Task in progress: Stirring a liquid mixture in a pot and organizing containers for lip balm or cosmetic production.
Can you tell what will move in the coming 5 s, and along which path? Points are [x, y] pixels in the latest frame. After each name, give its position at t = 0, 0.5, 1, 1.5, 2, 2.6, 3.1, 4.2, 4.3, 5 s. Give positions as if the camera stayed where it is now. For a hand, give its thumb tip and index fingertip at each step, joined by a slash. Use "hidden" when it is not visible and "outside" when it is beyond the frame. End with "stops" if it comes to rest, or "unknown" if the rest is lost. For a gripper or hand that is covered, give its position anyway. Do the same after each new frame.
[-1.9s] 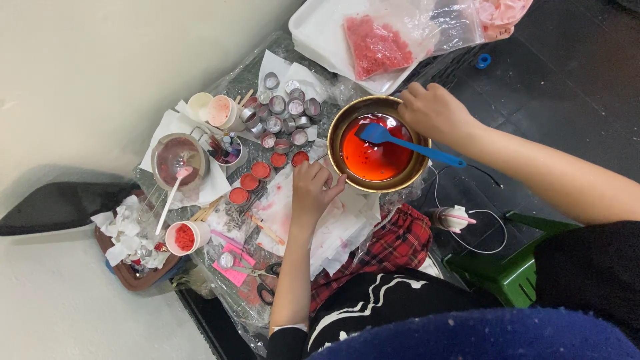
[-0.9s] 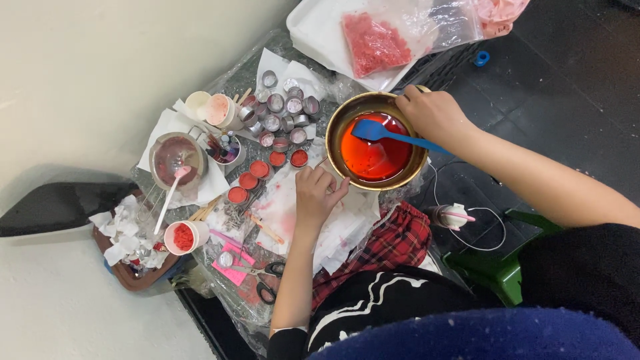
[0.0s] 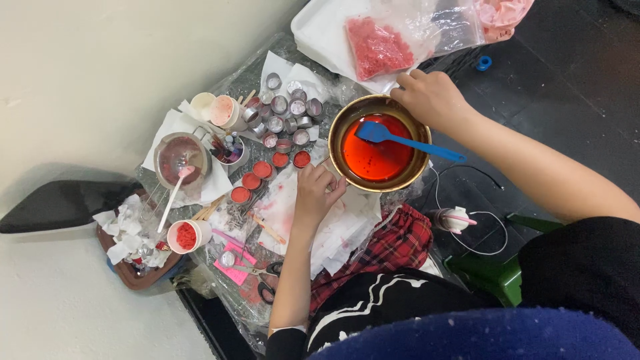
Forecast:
thin candle wick: hidden hidden hidden hidden [376, 156] [387, 152] [410, 136] [460, 141] [454, 155] [434, 134]
left hand: [343, 180]/[331, 187] [341, 179]/[330, 186] [342, 179]/[329, 186] [341, 174]/[332, 177] [366, 172]/[365, 150] [368, 165]/[364, 163] [360, 167]/[355, 165] [334, 184]/[325, 169] [337, 190]/[330, 176] [364, 208]/[353, 202]
right hand: [404, 100]/[401, 94] [397, 98]/[397, 95] [375, 101]/[370, 97] [390, 125]/[383, 121] [398, 154]/[387, 148] [406, 148]/[396, 144] [430, 135]/[424, 132] [461, 152]/[478, 148] [454, 167]/[474, 166] [449, 134]/[451, 135]

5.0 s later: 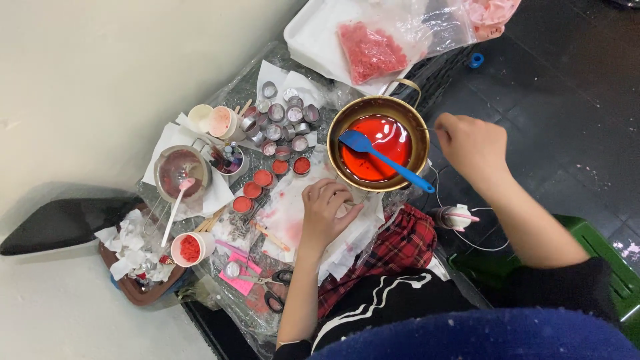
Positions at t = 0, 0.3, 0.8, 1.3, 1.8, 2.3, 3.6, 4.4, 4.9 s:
thin candle wick: [426, 128] hidden hidden hidden hidden hidden hidden [403, 125] hidden
left hand: [360, 205]/[348, 200] [361, 205]/[350, 203] [365, 206]/[353, 204] [368, 206]/[356, 204] [369, 206]/[356, 204] [369, 206]/[356, 204] [370, 206]/[358, 204] [343, 193]/[334, 190] [308, 153]/[304, 135]
right hand: [441, 127]/[443, 128] [424, 120]/[430, 124] [420, 112]/[425, 116] [412, 108]/[416, 112] [414, 114]/[421, 118] [417, 114]/[422, 118] [420, 119]/[425, 123] [415, 128]/[413, 123] [368, 148]/[367, 144]

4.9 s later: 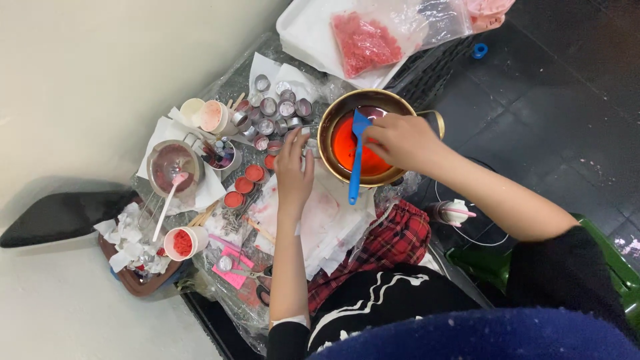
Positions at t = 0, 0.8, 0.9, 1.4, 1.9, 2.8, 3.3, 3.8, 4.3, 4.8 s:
thin candle wick: hidden hidden hidden hidden [362, 145] [379, 147] [381, 155] [379, 149] stops
left hand: [309, 151]/[306, 134] [307, 143]/[310, 132] [307, 143]/[311, 132] [310, 147]/[311, 137] [309, 158]/[311, 149] [325, 168]/[305, 150] [369, 160]/[369, 154] [354, 159]/[356, 155] [351, 157]/[350, 156] [353, 160]/[347, 162]
right hand: [370, 147]/[369, 143] [342, 143]/[339, 141] [342, 142]/[340, 140] [344, 143]/[343, 142] [380, 147]/[378, 141] [394, 148]/[396, 145] [393, 157]/[398, 153] [402, 152]/[404, 146] [402, 152]/[404, 147] [400, 154]/[397, 147]

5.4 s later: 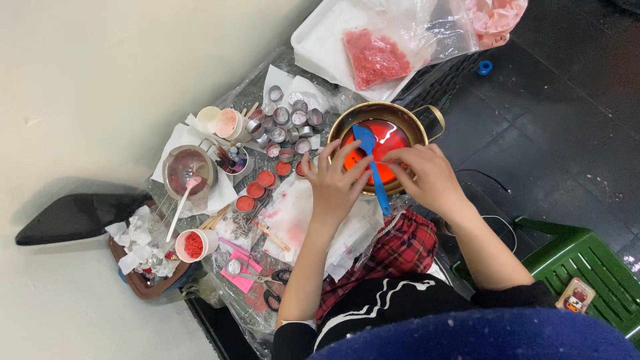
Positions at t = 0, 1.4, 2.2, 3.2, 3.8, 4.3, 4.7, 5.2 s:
gold two-handled pot: [378, 149] [378, 149] [365, 145] [364, 144] [364, 145] [364, 145] [367, 147] [372, 146]
blue silicone spatula: [373, 168] [407, 166] [372, 103] [341, 125] [337, 151] [352, 163] [397, 153] [417, 158]
left hand: [370, 173]/[369, 160] [313, 152]/[298, 131] [305, 137]/[303, 129] [304, 139]/[305, 132] [303, 139]/[303, 134] [301, 141]/[301, 135] [306, 152]/[303, 144] [320, 171]/[310, 164]
right hand: [391, 169]/[386, 160] [426, 172]/[429, 164] [382, 96]/[382, 90] [355, 127]/[350, 123] [352, 163]/[342, 153] [361, 169]/[362, 170] [406, 157]/[400, 156] [426, 166]/[424, 169]

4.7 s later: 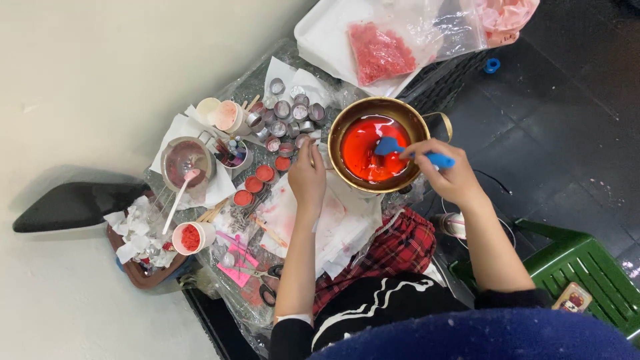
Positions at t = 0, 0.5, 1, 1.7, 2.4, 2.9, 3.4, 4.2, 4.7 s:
blue silicone spatula: [413, 153] [432, 160] [421, 162] [427, 156] [433, 157] [416, 154] [420, 169] [427, 153] [444, 153]
left hand: [315, 147]/[311, 138] [328, 167]/[317, 159] [336, 180]/[322, 166] [341, 187]/[323, 165] [344, 189]/[323, 167] [346, 191]/[323, 168] [349, 194]/[325, 170] [345, 186]/[322, 163] [358, 201]/[356, 200]
right hand: [419, 157]/[412, 156] [440, 166]/[437, 169] [424, 162]/[417, 166] [438, 145]/[427, 163] [444, 142]/[441, 166] [418, 150]/[416, 163] [423, 161]/[430, 178] [439, 147]/[433, 160] [464, 149]/[454, 158]

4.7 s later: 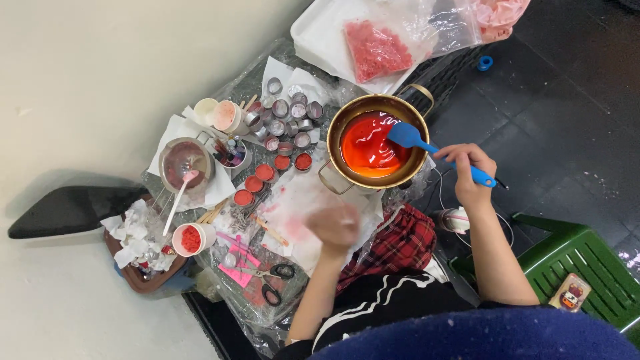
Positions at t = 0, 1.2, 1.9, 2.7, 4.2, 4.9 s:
gold two-handled pot: [378, 141] [378, 141] [378, 141] [378, 141] [376, 140] [310, 193]
blue silicone spatula: [439, 154] [435, 160] [434, 165] [429, 168] [414, 182] [357, 211]
flat wooden stick: [271, 231] [271, 231] [271, 231] [262, 224] [247, 249] [247, 249]
left hand: [354, 205]/[352, 204] [411, 212]/[401, 182] [426, 203]/[412, 183] [299, 224]/[297, 216] [323, 161]/[327, 162] [262, 223]/[271, 220]
right hand: [458, 150]/[449, 158] [453, 155]/[443, 165] [450, 161]/[441, 169] [447, 155]/[438, 170] [428, 171]/[419, 182] [365, 206]/[360, 213]

